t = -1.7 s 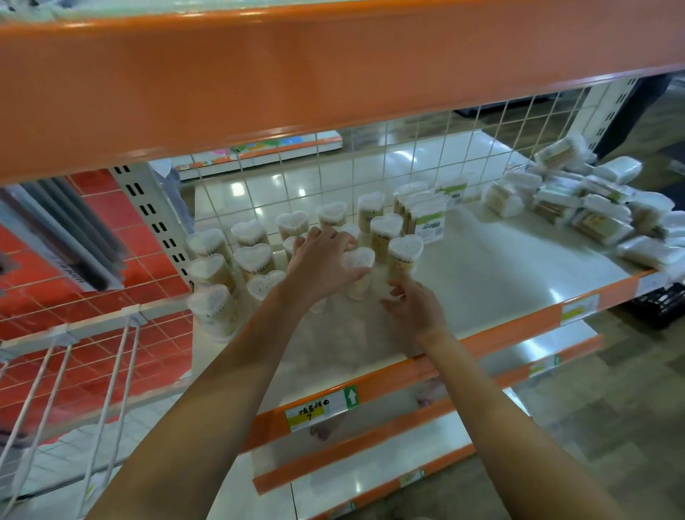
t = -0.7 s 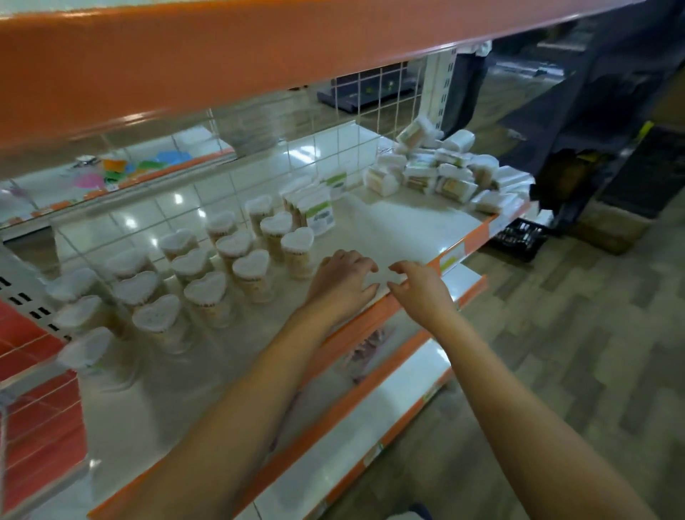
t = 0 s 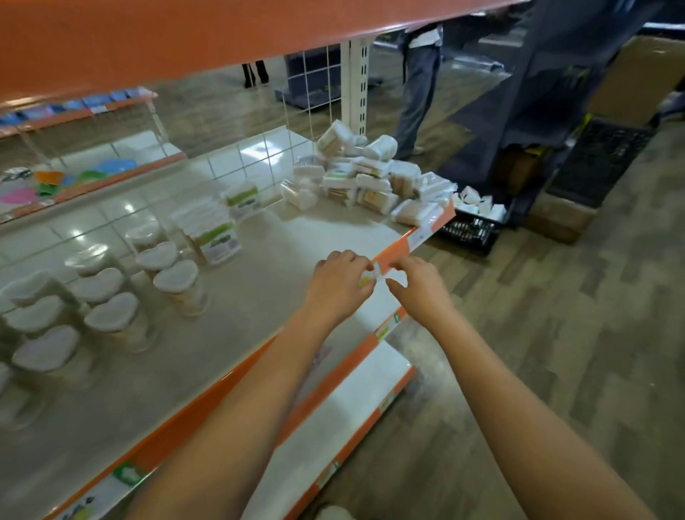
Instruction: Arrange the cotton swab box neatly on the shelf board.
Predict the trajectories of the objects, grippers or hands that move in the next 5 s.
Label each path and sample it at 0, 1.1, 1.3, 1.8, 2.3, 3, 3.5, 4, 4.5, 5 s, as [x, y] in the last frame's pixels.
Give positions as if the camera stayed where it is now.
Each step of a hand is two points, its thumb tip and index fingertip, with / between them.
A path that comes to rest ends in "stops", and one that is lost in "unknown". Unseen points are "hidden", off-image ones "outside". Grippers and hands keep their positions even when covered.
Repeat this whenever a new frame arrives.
green-label cotton swab pack: [413, 213] [413, 213] [422, 217] [421, 208] [404, 204] [388, 220] [317, 227] [286, 233] [260, 219] [254, 212]
left hand: [371, 274]/[370, 264] [403, 221]/[412, 201] [406, 220]/[420, 197] [404, 213]/[411, 198] [398, 206]/[407, 198] [387, 203]/[380, 206] [318, 210]/[311, 207] [284, 214]/[277, 217] [251, 203]/[248, 198] [239, 198]/[240, 186]
right hand: [388, 281]/[387, 266] [437, 222]/[438, 213] [442, 217]/[440, 206] [441, 208]/[437, 199] [421, 205]/[414, 201] [401, 222]/[396, 218] [338, 236]/[336, 228] [305, 232]/[303, 232] [278, 216]/[276, 216] [276, 213]/[275, 216]

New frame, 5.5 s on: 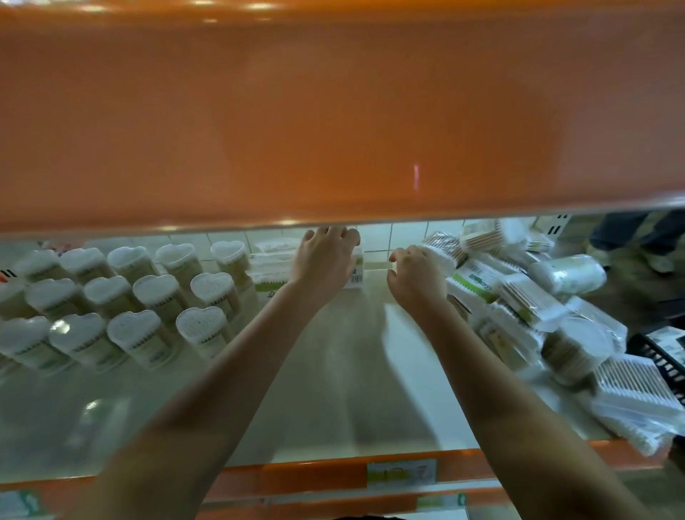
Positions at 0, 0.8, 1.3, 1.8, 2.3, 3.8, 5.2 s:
green-label cotton swab pack: [354, 270] [340, 270] stops
heart-shaped cotton swab box: [437, 257] [416, 285] [395, 319] [384, 358] [280, 394] outside outside
left hand: [354, 251]/[355, 233] [357, 321]/[361, 305] [339, 342]/[343, 326] [315, 363]/[317, 344] [183, 429]/[189, 409] outside outside
right hand: [395, 265]/[395, 255] [396, 304]/[399, 262] [367, 334]/[400, 296] [357, 361]/[383, 324] [253, 405]/[277, 365] outside outside

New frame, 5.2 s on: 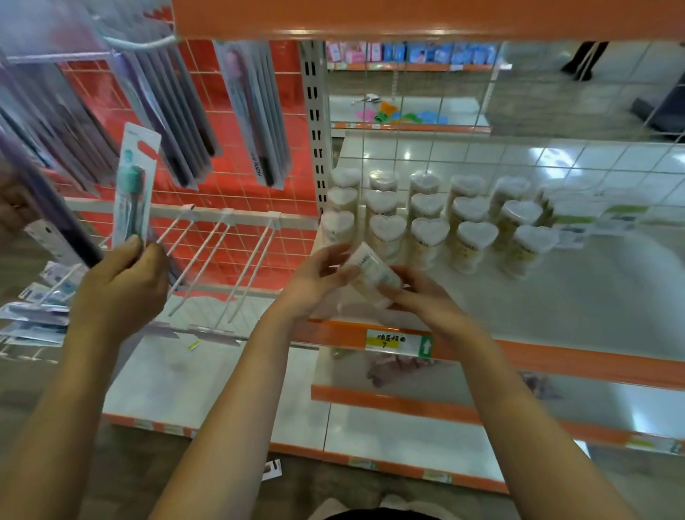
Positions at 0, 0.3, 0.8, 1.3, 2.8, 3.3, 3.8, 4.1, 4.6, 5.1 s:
heart-shaped cotton swab box: [371, 274] [366, 269] [343, 274] [332, 264] stops
heart-shaped cotton swab box: [338, 228] [338, 228] [338, 228] [338, 228] [338, 224] [339, 204] [329, 193] [331, 190] [336, 187] [335, 201]
left hand: [361, 268]/[353, 248] [358, 262]/[352, 236] [344, 279]/[337, 249] [333, 261]/[327, 240] [328, 222]/[328, 210] [323, 204]/[330, 189] [304, 195]/[312, 190] [309, 186]/[313, 183] [336, 182]/[334, 155] [342, 209]/[336, 180]
right hand: [377, 283]/[380, 271] [363, 290]/[373, 274] [332, 295]/[350, 271] [323, 282]/[340, 263] [337, 223]/[344, 204] [332, 217]/[342, 184] [342, 199]/[355, 182] [344, 197]/[356, 186] [338, 218]/[356, 187] [336, 218]/[352, 190]

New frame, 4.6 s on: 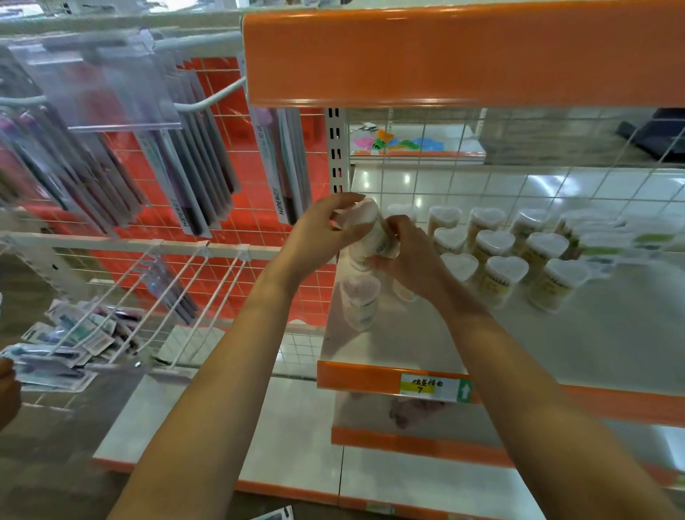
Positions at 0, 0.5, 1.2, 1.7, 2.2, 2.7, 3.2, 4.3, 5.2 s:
heart-shaped cotton swab box: [365, 227] [362, 240] [361, 260] stops
heart-shaped cotton swab box: [360, 261] [360, 261] [360, 261] [360, 261] [360, 224] [362, 217] [366, 192] [383, 191] [364, 208]
left hand: [367, 223]/[362, 195] [369, 248]/[362, 218] [347, 253]/[352, 236] [346, 238]/[348, 228] [352, 235]/[353, 225] [349, 232]/[355, 227] [349, 201]/[356, 184] [376, 195]/[364, 167] [361, 214]/[351, 194]
right hand: [365, 257]/[381, 225] [361, 256]/[376, 227] [359, 262]/[369, 240] [372, 249]/[377, 229] [366, 232]/[372, 216] [362, 228]/[375, 207] [364, 203]/[377, 175] [382, 218]/[399, 194] [356, 230]/[372, 201]

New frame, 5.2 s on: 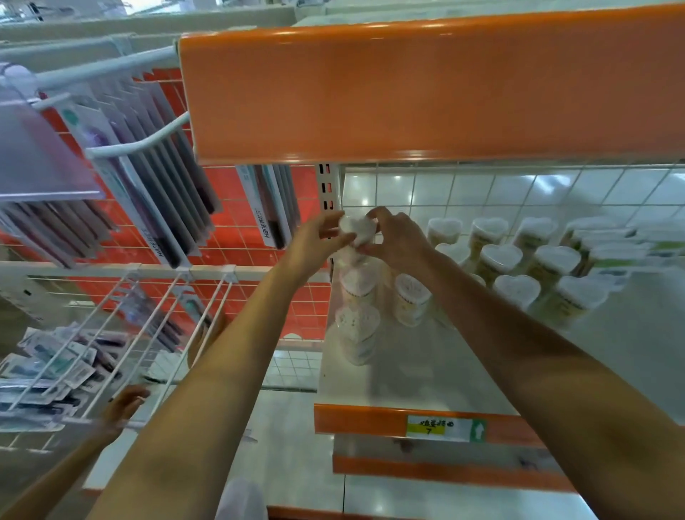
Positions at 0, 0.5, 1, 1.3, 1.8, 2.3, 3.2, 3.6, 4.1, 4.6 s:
heart-shaped cotton swab box: [359, 231] [359, 249] stops
left hand: [355, 235]/[343, 211] [351, 248]/[351, 237] [350, 249]/[349, 239] [340, 251]/[337, 243] [344, 270]/[348, 272] [348, 318]/[349, 313] [349, 355]/[349, 352] [440, 383]/[429, 367] [675, 425]/[650, 383] outside
right hand: [350, 251]/[366, 217] [359, 256]/[366, 233] [360, 254]/[364, 232] [369, 254]/[376, 227] [369, 272]/[370, 258] [359, 332]/[362, 305] [418, 355]/[424, 334] [484, 375]/[485, 346] [682, 436]/[678, 397] outside

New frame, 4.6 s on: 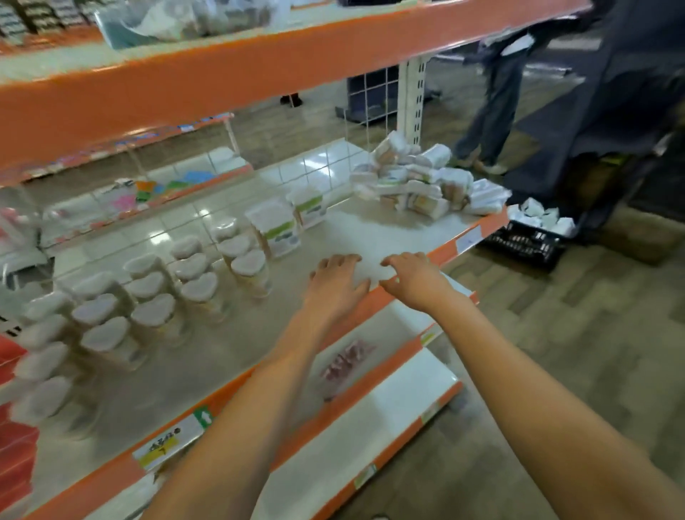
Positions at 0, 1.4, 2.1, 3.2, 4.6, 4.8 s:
clear cotton swab pack: [487, 194] [487, 194] [487, 194] [483, 189] [487, 172] [487, 172]
left hand: [367, 277]/[357, 255] [460, 215]/[453, 215] [474, 198]/[468, 197] [481, 195]/[477, 199] [477, 162]/[482, 163] [476, 164]/[481, 164]
right hand: [379, 279]/[382, 260] [498, 211]/[494, 211] [510, 182]/[506, 181] [489, 173]/[491, 175] [496, 164]/[492, 166] [496, 164]/[493, 165]

